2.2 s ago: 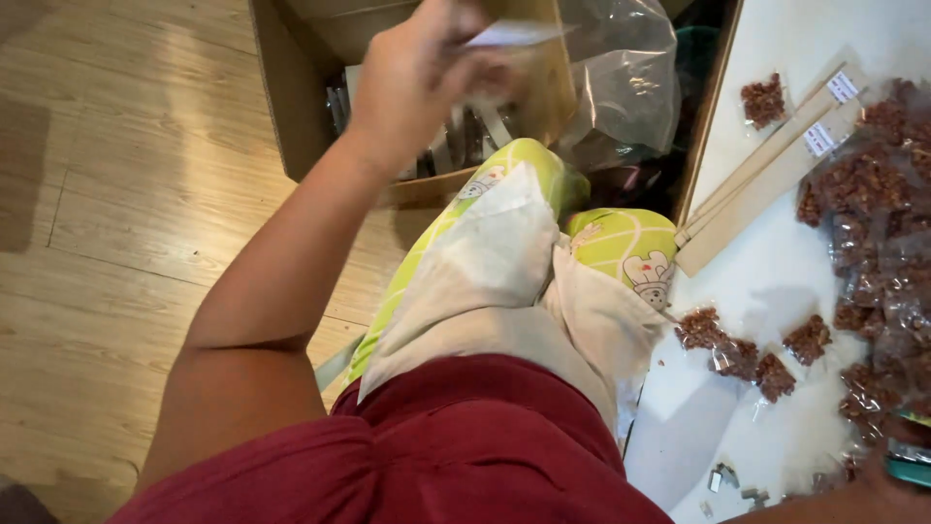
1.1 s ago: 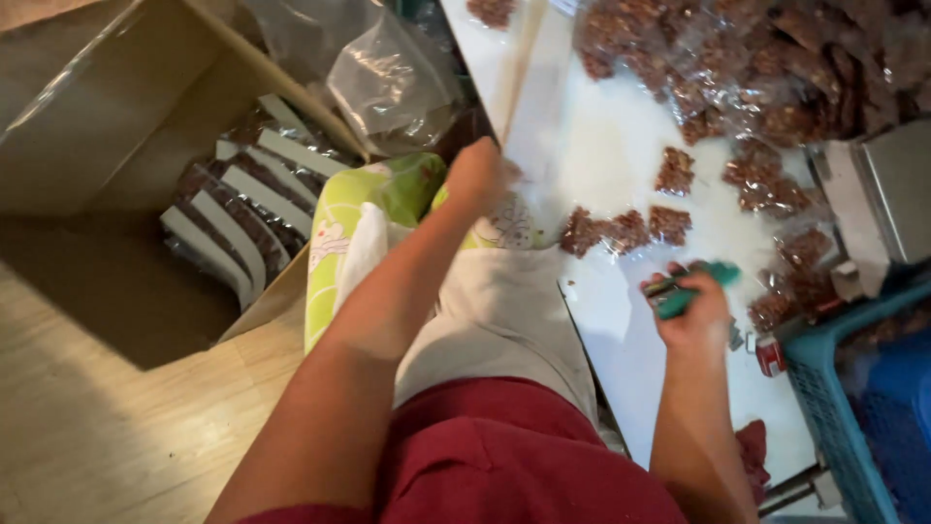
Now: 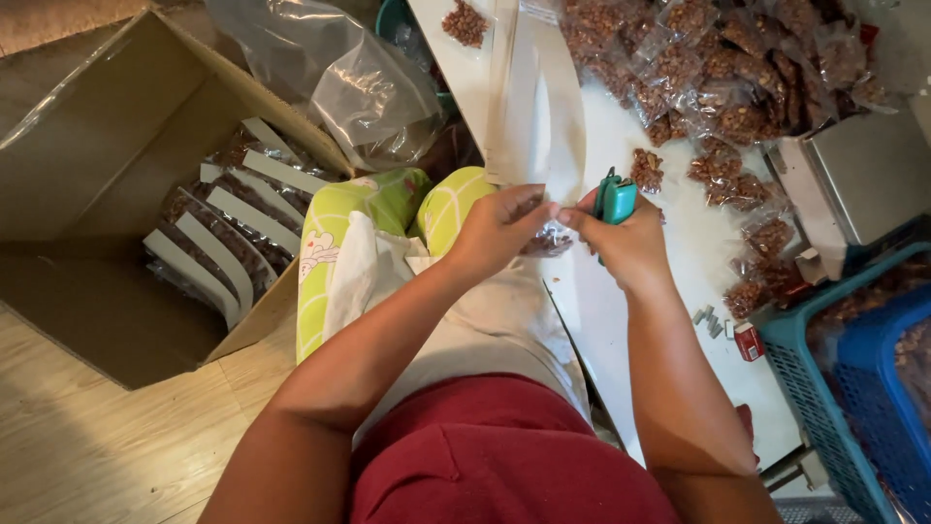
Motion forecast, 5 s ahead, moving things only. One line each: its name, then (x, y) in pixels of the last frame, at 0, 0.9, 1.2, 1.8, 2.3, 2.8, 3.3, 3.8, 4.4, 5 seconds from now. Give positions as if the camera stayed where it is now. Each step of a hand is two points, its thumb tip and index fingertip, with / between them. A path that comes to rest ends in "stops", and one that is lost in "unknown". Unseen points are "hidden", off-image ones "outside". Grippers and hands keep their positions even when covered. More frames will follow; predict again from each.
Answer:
teal stapler: (615, 199) (608, 174) (597, 179) (609, 260) (629, 188) (661, 166) (631, 190) (652, 232) (622, 190) (669, 155)
labelled cardboard strip: (541, 102) (626, 80) (711, 104) (545, 90) (601, 84) (657, 90) (666, 112) (500, 99) (599, 92) (622, 72)
small clear snack packet: (547, 236) (549, 204) (535, 214) (512, 229) (540, 234) hidden hidden hidden hidden hidden
small clear snack packet: hidden hidden hidden (588, 246) (550, 217) (557, 219) (545, 238) (507, 236) hidden hidden
small clear snack packet: (645, 221) (645, 221) (645, 221) (645, 221) hidden hidden hidden (619, 217) (552, 235) (561, 216)
left hand: (563, 209)/(558, 196) (552, 192)/(558, 167) (552, 201)/(559, 178) (517, 198)/(516, 168) (541, 188)/(555, 185) (556, 194)/(579, 149) (543, 214)/(554, 194) (498, 204)/(489, 194) (544, 199)/(551, 185) (549, 188)/(561, 150)
right hand: (562, 215)/(582, 212) (634, 114)/(610, 123) (629, 144)/(603, 164) (586, 264)/(601, 252) (580, 194)/(591, 187) (691, 115)/(661, 130) (648, 156)/(625, 150) (624, 246)/(633, 241) (567, 199)/(592, 188) (715, 119)/(674, 119)

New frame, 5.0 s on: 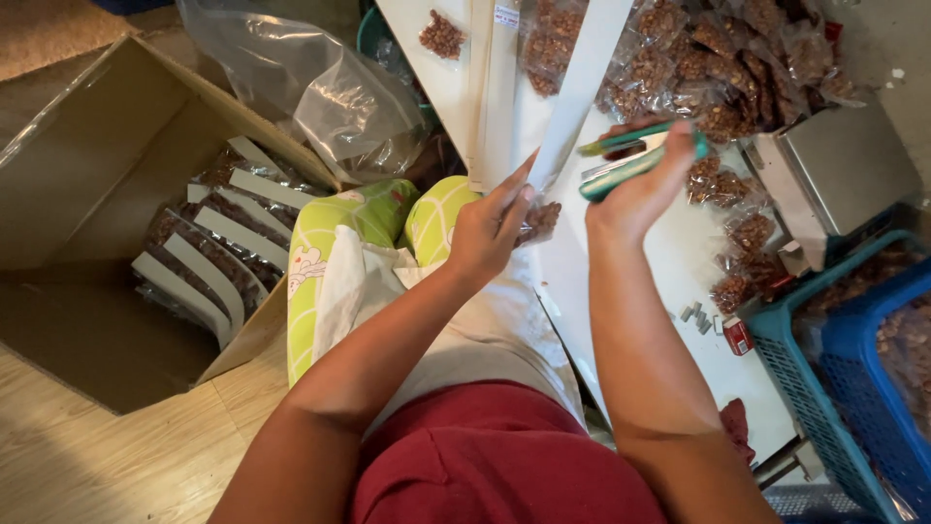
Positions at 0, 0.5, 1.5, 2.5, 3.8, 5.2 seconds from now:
teal stapler: (640, 157) (600, 180) (577, 206) (601, 188) (647, 233) (569, 195)
labelled cardboard strip: (585, 80) (673, 102) (544, 114) (652, 107) (499, 161) (596, 166)
left hand: (526, 194)/(535, 157) (547, 217)/(560, 180) (499, 200)/(510, 204) (557, 221)/(563, 188) (502, 218)/(498, 214) (529, 233)/(542, 192)
right hand: (681, 121)/(644, 122) (639, 132)/(602, 154) (545, 220)/(550, 210) (627, 138)/(603, 156) (631, 257)/(649, 238) (608, 153)/(573, 174)

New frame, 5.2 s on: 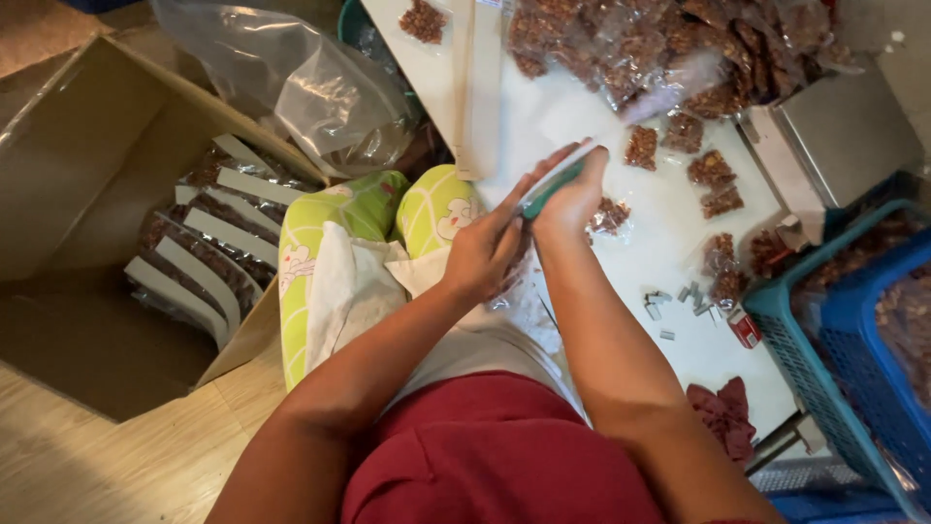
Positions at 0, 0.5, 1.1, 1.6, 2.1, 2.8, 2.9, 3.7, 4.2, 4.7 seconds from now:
teal stapler: (557, 183) (641, 227) (559, 214) (615, 172) (561, 182) (601, 211) (575, 199) (596, 161) (599, 178) (706, 254)
labelled cardboard strip: (582, 153) (507, 173) (535, 173) (540, 166) (567, 153) (515, 177) (530, 181) (541, 177) (540, 189) (490, 176)
small clear snack packet: (568, 236) (568, 236) (568, 236) (568, 236) (558, 240) (541, 248) (520, 218) (529, 230) (530, 221) (494, 210)
small clear snack packet: (608, 215) (610, 215) (520, 233) (528, 235) hidden hidden hidden hidden hidden hidden
small clear snack packet: (720, 250) (720, 250) (720, 250) (720, 250) (720, 250) (720, 250) (720, 250) (720, 250) (720, 250) (725, 231)
left hand: (517, 225)/(529, 182) (502, 210)/(497, 213) (513, 204)/(523, 204) (510, 218)/(515, 188) (518, 225)/(520, 190) (518, 199)/(505, 175) (525, 196)/(521, 180) (516, 200)/(528, 162) (515, 202)/(518, 185) (480, 174)/(464, 168)
right hand: (596, 138)/(561, 162) (606, 241)/(627, 243) (542, 230)/(540, 201) (625, 130)/(609, 148) (596, 134)/(568, 156) (556, 231)/(556, 211) (537, 215)/(542, 201) (626, 92)/(598, 111) (616, 147)/(604, 153) (687, 252)/(711, 252)

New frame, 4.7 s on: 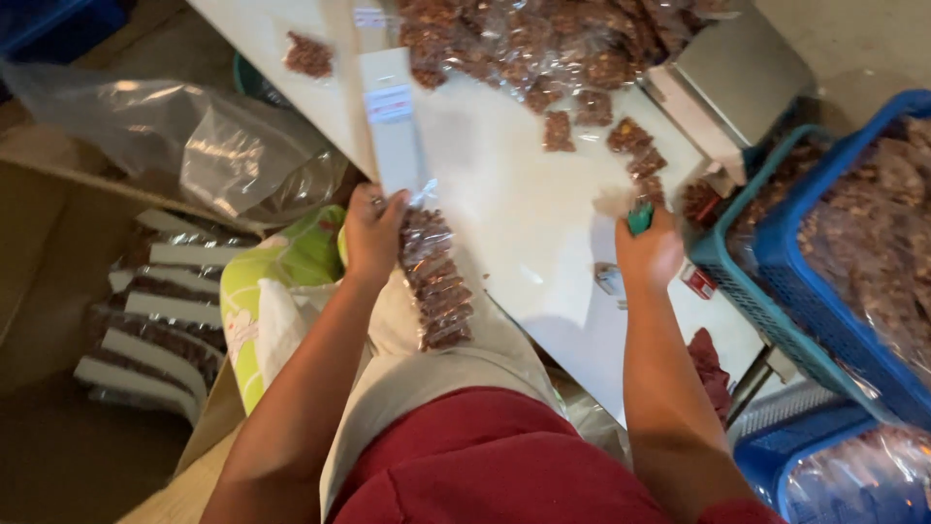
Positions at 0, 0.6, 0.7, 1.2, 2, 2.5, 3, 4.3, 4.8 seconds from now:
teal stapler: (640, 218) (478, 180) (489, 164) (473, 158) (617, 188) (495, 160) (494, 144) (626, 193) (584, 204)
labelled cardboard strip: (410, 196) (435, 192) (435, 192) (440, 202) (421, 202) (448, 193) (452, 202) (413, 206) (415, 208)
small clear snack packet: (649, 194) (436, 227) (441, 226) (438, 232) (428, 217) hidden hidden hidden hidden
small clear snack packet: (664, 247) (664, 247) (664, 247) (664, 247) (541, 229) (448, 216) (460, 215) (418, 217) hidden
small clear snack packet: hidden hidden hidden hidden hidden hidden hidden (600, 213) (576, 235)
left hand: (400, 198)/(382, 195) (420, 194)/(427, 181) (420, 198)/(425, 181) (426, 212)/(428, 166) (419, 184)/(401, 186) (426, 172)/(439, 169) (441, 190)/(441, 152) (398, 167)/(395, 177) (400, 160)/(395, 148)
right hand: (622, 220)/(644, 215) (439, 197)/(450, 171) (442, 196)/(455, 171) (503, 94)/(478, 104) (607, 202)/(622, 190) (456, 167)/(466, 152) (523, 69)/(505, 78) (611, 209)/(630, 194) (583, 227)/(575, 198)

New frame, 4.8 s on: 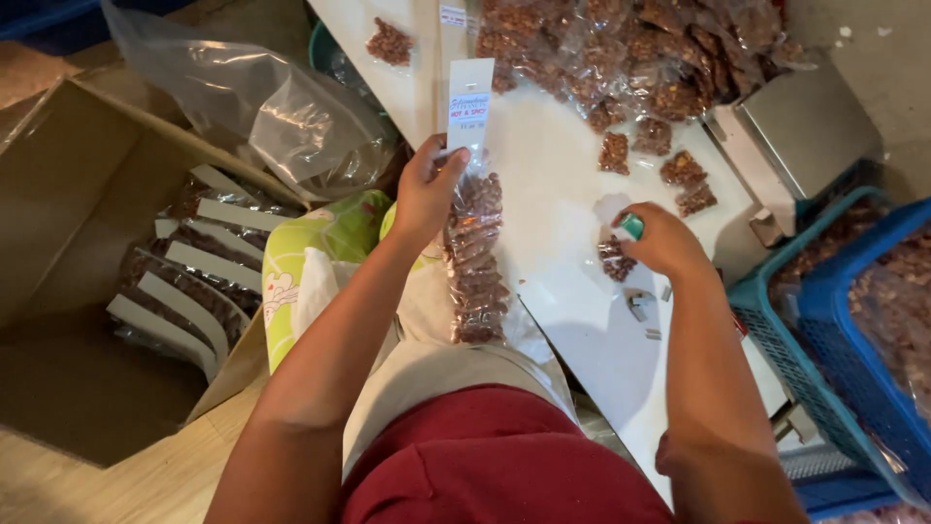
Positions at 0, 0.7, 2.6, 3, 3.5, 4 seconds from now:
teal stapler: (630, 227) (560, 175) (651, 235) (555, 78) outside (542, 90)
small clear snack packet: (617, 256) (494, 194) hidden hidden hidden hidden
left hand: (467, 153)/(464, 140) (475, 136)/(490, 136) (265, 281)/(267, 270) (438, 160)/(429, 133) (474, 149)/(462, 102) (475, 154)/(465, 111)
right hand: (625, 250)/(621, 220) (533, 164)/(538, 170) (659, 203)/(655, 198) (527, 79)/(535, 60) outside (548, 105)/(531, 68)

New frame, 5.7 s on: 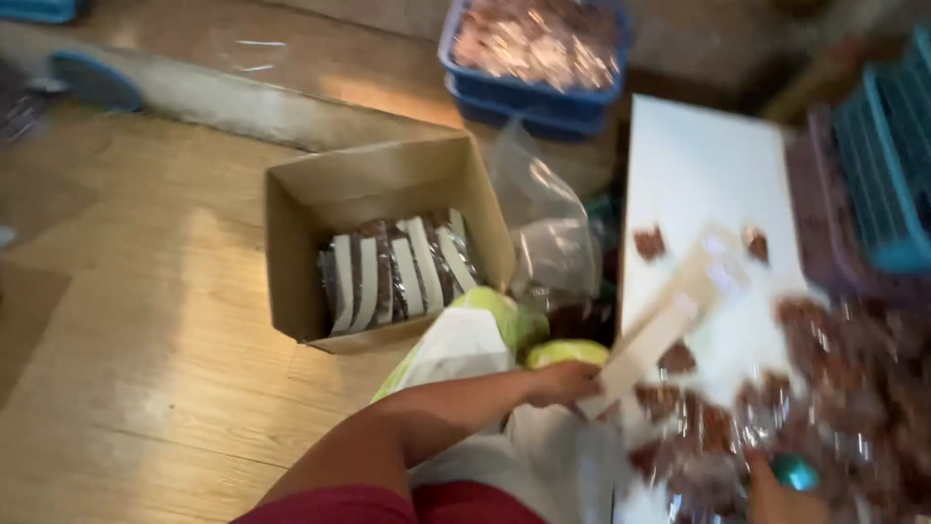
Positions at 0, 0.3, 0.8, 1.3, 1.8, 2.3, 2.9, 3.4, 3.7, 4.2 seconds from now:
teal stapler: (793, 472) (694, 475) (707, 458) (738, 487) (760, 471) (789, 471) (754, 446) outside outside (724, 485)
labelled cardboard strip: (652, 338) (746, 366) (692, 336) (704, 335) (733, 358) (733, 352) (819, 412) (665, 336) (675, 344) (720, 374)
small clear snack packet: hidden (636, 468) (631, 450) (646, 466) (670, 459) (679, 448) (625, 432) (592, 423) (601, 433) (631, 466)
small clear snack packet: hidden hidden hidden hidden hidden hidden hidden outside outside (650, 465)
left hand: (607, 389)/(606, 377) (634, 426)/(628, 411) (651, 410)/(652, 397) (664, 385)/(663, 375) (685, 413)/(689, 397) (679, 405)/(686, 392) (700, 446)/(726, 429) (605, 379)/(610, 371) (628, 399)/(631, 390) (654, 425)/(666, 429)
right hand: (752, 458)/(776, 486) (647, 460)/(686, 441) (650, 427)/(679, 434) (682, 470)/(690, 458) (697, 440)/(725, 452) (761, 435)/(774, 429) (797, 435)/(759, 425) outside outside (680, 458)/(692, 463)

